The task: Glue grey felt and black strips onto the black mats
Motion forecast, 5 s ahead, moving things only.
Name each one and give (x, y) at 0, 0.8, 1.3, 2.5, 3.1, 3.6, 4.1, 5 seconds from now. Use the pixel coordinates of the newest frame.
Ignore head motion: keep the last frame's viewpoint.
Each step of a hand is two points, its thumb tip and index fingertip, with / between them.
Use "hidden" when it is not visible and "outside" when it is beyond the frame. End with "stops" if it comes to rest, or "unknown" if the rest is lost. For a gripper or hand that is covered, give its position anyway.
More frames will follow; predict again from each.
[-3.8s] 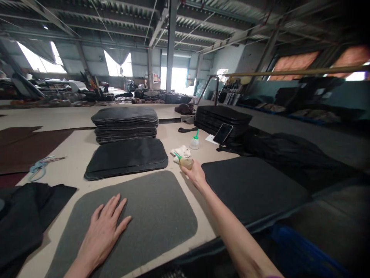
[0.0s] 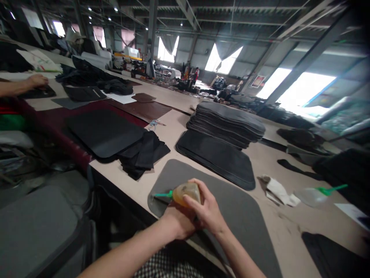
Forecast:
amber glue bottle with green nozzle: (185, 195) (192, 174) (195, 165) (228, 179) (282, 204) (318, 226) (317, 228) outside

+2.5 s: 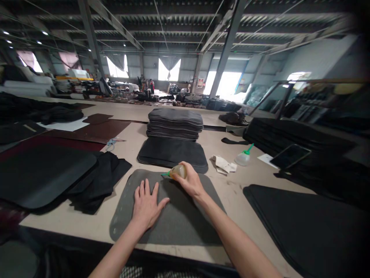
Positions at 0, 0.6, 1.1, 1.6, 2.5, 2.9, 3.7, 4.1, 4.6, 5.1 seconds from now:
amber glue bottle with green nozzle: (179, 172) (217, 175) (238, 182) (237, 183) (293, 249) (304, 274) (207, 222) (201, 221) (205, 224) (162, 225)
left hand: (167, 199)/(157, 183) (166, 200)/(157, 184) (165, 201)/(157, 184) (166, 204)/(159, 186) (165, 205)/(159, 186) (167, 203)/(159, 186) (133, 172)/(137, 165) (134, 173)/(139, 164) (130, 169)/(133, 165) (145, 202)/(151, 188)
right hand: (176, 174)/(179, 165) (214, 177)/(217, 168) (234, 182)/(240, 174) (231, 185)/(235, 174) (289, 252)/(291, 231) (306, 276)/(292, 246) (212, 217)/(207, 207) (206, 219)/(202, 208) (208, 220)/(206, 209) (158, 236)/(160, 209)

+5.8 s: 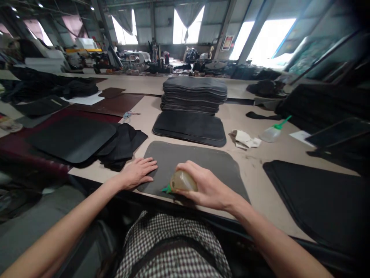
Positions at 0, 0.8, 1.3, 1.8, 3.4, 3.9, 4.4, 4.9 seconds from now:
amber glue bottle with green nozzle: (183, 183) (264, 206) (281, 227) (219, 222) hidden (256, 159) stops
black fabric strip: hidden hidden hidden hidden hidden hidden (126, 128) (244, 200)
left hand: (153, 180)/(160, 168) (151, 177)/(157, 167) (166, 174)/(170, 167) (171, 180)/(176, 173) (169, 172)/(177, 163) (129, 156)/(128, 158) (123, 132)/(120, 120) (222, 167)/(220, 168)
right hand: (179, 191)/(175, 173) (281, 212)/(272, 191) (300, 225)/(293, 213) (232, 226)/(236, 211) unknown

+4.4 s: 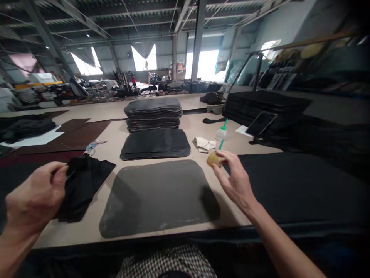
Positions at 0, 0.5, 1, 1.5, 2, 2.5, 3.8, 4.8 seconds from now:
black fabric strip: (67, 171) (185, 216) (187, 194) (186, 192) (185, 190) (183, 191) stops
black fabric strip: hidden (123, 201) (123, 201) (123, 201) (123, 201) (123, 201) (109, 195) (71, 207)
black fabric strip: hidden hidden hidden hidden hidden hidden (115, 195) (88, 202)
left hand: (66, 175)/(62, 163) (161, 189)/(164, 189) (174, 160)/(173, 163) (177, 161)/(174, 163) (176, 163)/(177, 164) (174, 166)/(176, 166) (123, 178)/(123, 179) (58, 183)/(48, 203)
right hand: (216, 167)/(217, 153) (190, 234)/(183, 231) (200, 207)/(197, 201) (197, 207)/(195, 205) (196, 213)/(196, 210) (193, 216)/(191, 216) (182, 208)/(178, 206) (68, 195)/(72, 196)

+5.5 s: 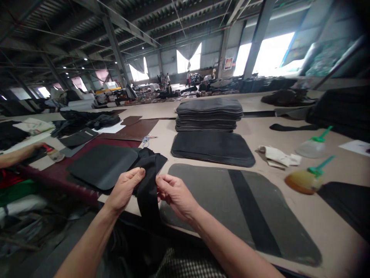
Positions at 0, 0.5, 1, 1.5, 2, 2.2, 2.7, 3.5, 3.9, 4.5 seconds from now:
black fabric strip: (148, 197) (146, 189) (141, 190) (155, 180) (208, 232) (202, 230) (198, 203) (193, 196) (190, 197) (190, 195)
black fabric strip: (147, 197) (145, 190) (139, 190) (139, 178) (141, 193) (140, 178) stops
left hand: (145, 171)/(145, 181) (144, 167)/(146, 170) (140, 170)/(140, 172) (134, 160)/(134, 160) (160, 168)/(165, 184) (183, 191)/(189, 208) (190, 168)/(189, 172) (191, 166)/(188, 166) (192, 168)/(192, 169) (192, 171)/(191, 171)
right hand: (157, 178)/(154, 184) (150, 182)/(155, 188) (149, 174)/(152, 182) (166, 182)/(168, 186) (203, 197)/(196, 184) (202, 205)/(193, 192) (210, 216)/(206, 207) (200, 209)/(201, 207) (194, 213)/(197, 211) (192, 221)/(192, 218)

